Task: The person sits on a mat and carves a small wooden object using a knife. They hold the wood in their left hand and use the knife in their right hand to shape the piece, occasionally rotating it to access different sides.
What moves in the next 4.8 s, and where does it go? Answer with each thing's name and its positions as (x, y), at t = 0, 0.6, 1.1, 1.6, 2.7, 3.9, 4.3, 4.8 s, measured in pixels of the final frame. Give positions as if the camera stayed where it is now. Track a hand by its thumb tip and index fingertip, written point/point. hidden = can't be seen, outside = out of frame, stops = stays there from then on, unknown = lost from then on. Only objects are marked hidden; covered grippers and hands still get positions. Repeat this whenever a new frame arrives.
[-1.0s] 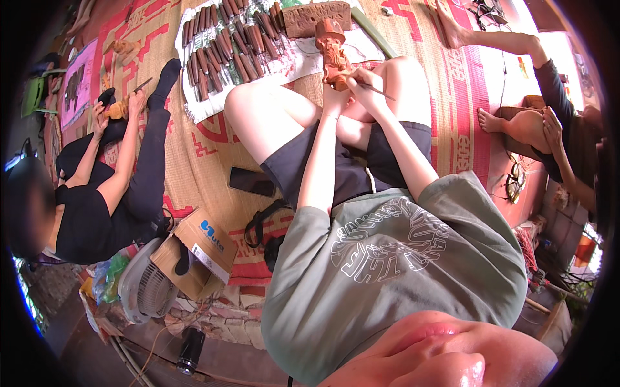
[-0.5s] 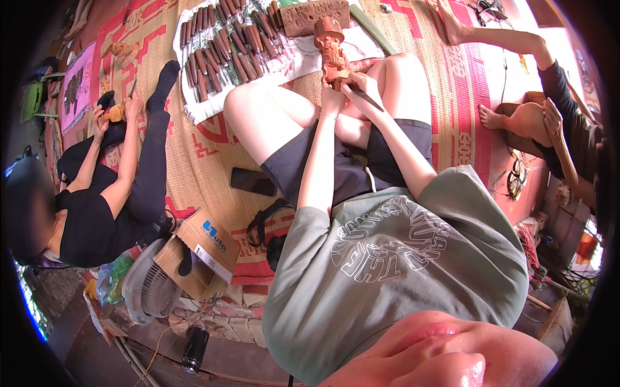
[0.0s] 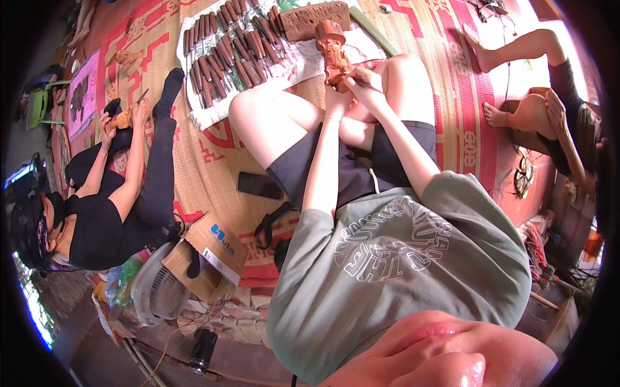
carved wooden figurine: (334, 55) (335, 56) (335, 56) (334, 55) (337, 56) (322, 62) stops
dark carving knife: (366, 85) (368, 91) (366, 91) (362, 100) (365, 100) (389, 85) (389, 84) (382, 85)
left hand: (358, 87)/(348, 83) (357, 88)/(346, 84) (355, 90)/(345, 82) (351, 87)/(342, 81) (352, 88)/(345, 82) (313, 81)/(331, 86) (321, 77)/(335, 86) (319, 79)/(337, 85)
right hand: (348, 82)/(351, 82) (348, 85)/(353, 85) (348, 86)/(351, 87) (345, 87)/(347, 85) (346, 91)/(351, 88) (365, 75)/(367, 80) (366, 74)/(367, 80) (357, 78)/(359, 80)

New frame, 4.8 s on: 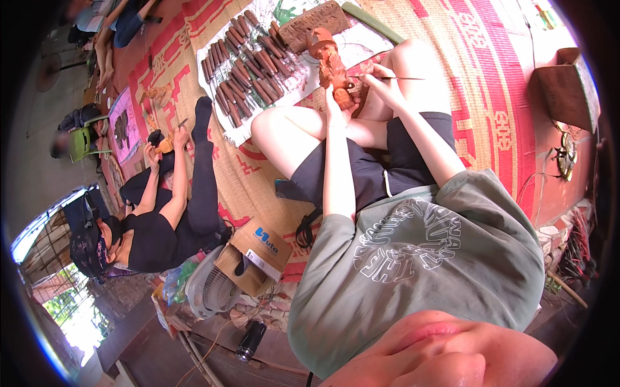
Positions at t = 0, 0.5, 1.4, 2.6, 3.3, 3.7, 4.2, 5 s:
carved wooden figurine: (330, 67) (333, 61) (336, 54) (343, 46) (336, 65) (334, 66) (344, 60) (344, 62)
dark carving knife: (389, 78) (386, 78) (399, 70) (405, 70) (404, 65) (405, 63) (395, 78) (394, 76)
left hand: (328, 84)/(348, 86) (355, 93)/(357, 92) (306, 86)/(302, 74) (308, 72)/(302, 60) (340, 90)/(354, 89) (339, 88)/(356, 87) (356, 84)/(368, 90) (351, 80)/(367, 89)
right hand: (363, 76)/(365, 78) (362, 80)/(364, 76) (377, 62)/(378, 60) (384, 58)/(384, 57) (382, 56)/(382, 50) (380, 57)/(384, 50) (366, 77)/(372, 77) (366, 77)/(370, 77)

